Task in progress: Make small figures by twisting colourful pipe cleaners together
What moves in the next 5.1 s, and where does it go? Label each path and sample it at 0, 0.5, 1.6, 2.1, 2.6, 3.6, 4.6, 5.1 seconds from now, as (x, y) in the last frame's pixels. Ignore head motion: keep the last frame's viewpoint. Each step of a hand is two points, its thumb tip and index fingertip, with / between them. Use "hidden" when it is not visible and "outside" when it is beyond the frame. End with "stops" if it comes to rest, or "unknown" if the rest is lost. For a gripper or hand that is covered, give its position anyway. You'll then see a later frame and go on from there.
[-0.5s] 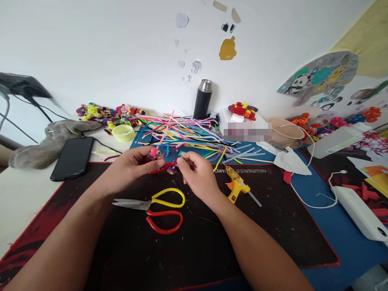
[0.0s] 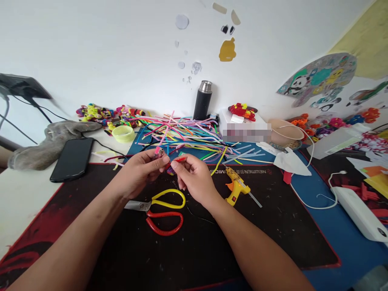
small pink pipe cleaner figure: (159, 152) (160, 156) (165, 165) (165, 168) (166, 169) (161, 155) (160, 155) (169, 162)
left hand: (174, 159)/(162, 165) (177, 165)/(170, 158) (173, 164)/(170, 162) (172, 165)/(170, 164) (172, 165)/(170, 164) (175, 159)/(169, 163) (172, 159)/(168, 162) (181, 167)/(175, 165)
right hand: (171, 161)/(174, 166) (175, 157)/(179, 166) (176, 157)/(180, 166) (177, 156)/(181, 167) (177, 156)/(181, 166) (176, 155)/(179, 165) (179, 154)/(182, 162) (180, 153)/(183, 161)

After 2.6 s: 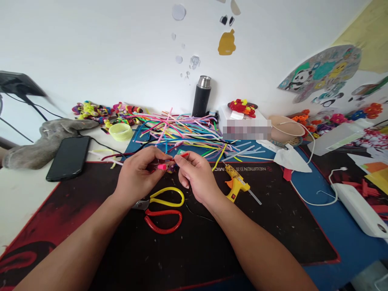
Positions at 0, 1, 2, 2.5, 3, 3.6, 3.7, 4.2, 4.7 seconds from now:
small pink pipe cleaner figure: (163, 167) (158, 153) (157, 153) (167, 159) (151, 146) (155, 150) (154, 150) (158, 153) (154, 153)
short red pipe cleaner: (181, 157) (173, 157) (172, 158) (176, 157) (168, 154) (168, 158) stops
left hand: (170, 163)/(168, 162) (173, 157)/(167, 161) (170, 157)/(166, 160) (178, 165)/(173, 163) (166, 151)/(163, 155) (165, 155)/(162, 157) (164, 155)/(162, 157) (170, 160)/(168, 160) (170, 160)/(168, 162)
right hand: (174, 154)/(179, 164) (173, 153)/(177, 163) (176, 152)/(180, 160) (178, 150)/(180, 159) (172, 155)/(175, 161) (171, 158)/(173, 164) (170, 160)/(171, 165) (167, 162)/(171, 168) (168, 163)/(170, 168)

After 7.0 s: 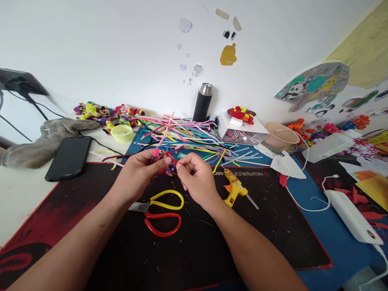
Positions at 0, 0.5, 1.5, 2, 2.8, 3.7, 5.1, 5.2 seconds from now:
right hand: (177, 165)/(180, 169) (173, 165)/(176, 169) (178, 159)/(181, 164) (174, 172)/(177, 175) (173, 166)/(176, 169) (175, 161)/(178, 164) stops

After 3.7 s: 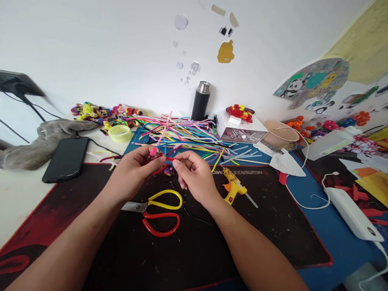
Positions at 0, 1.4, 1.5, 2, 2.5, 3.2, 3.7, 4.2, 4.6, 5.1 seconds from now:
small pink pipe cleaner figure: (154, 151) (155, 152) (155, 152) (156, 154) (155, 154) (159, 155) (159, 155) (157, 154) (159, 156) (160, 157)
left hand: (167, 157)/(156, 162) (169, 157)/(159, 162) (169, 158)/(159, 163) (171, 161)/(160, 165) (171, 162)/(159, 165) (172, 161)/(162, 164) (171, 162)/(163, 165) (172, 160)/(161, 166) (172, 160)/(163, 165) (173, 163)/(166, 166)

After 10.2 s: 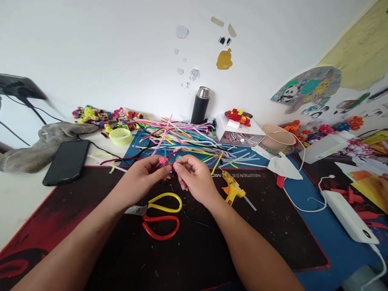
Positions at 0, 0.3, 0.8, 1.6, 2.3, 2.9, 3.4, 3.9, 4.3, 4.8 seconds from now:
small pink pipe cleaner figure: (163, 161) (160, 158) (159, 158) (161, 160) (162, 160) (160, 159) (159, 158) (157, 155) stops
left hand: (175, 166)/(168, 173) (170, 163)/(166, 168) (171, 164)/(166, 170) (172, 163)/(165, 176) (173, 165)/(165, 177) (172, 163)/(165, 172) (171, 162)/(164, 171) (167, 159)/(161, 169) (172, 162)/(164, 170) (171, 161)/(161, 170)

